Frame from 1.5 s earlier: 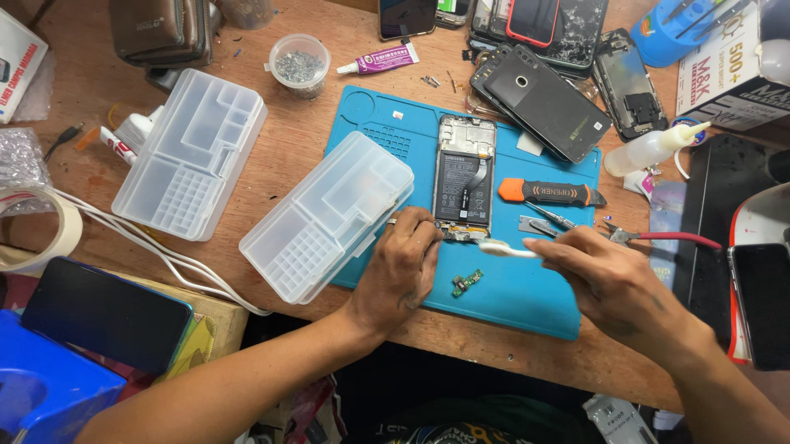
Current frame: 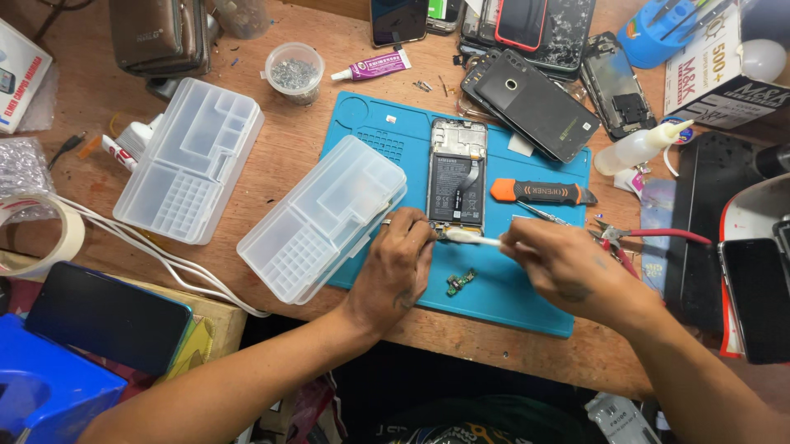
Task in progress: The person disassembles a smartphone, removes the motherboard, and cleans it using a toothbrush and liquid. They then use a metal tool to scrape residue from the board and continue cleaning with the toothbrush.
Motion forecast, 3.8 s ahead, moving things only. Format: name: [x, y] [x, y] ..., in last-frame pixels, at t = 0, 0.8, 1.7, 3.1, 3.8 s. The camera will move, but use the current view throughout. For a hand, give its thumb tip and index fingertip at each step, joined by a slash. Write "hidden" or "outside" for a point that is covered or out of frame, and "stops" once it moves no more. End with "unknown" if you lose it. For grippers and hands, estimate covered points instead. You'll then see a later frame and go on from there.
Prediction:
white and green toothbrush: [501, 243] [574, 279] stops
metal tweezers: hidden [552, 234] [495, 196] stops
right hand: [521, 254]/[514, 247] [569, 254]/[572, 239] [476, 221]/[483, 201] stops

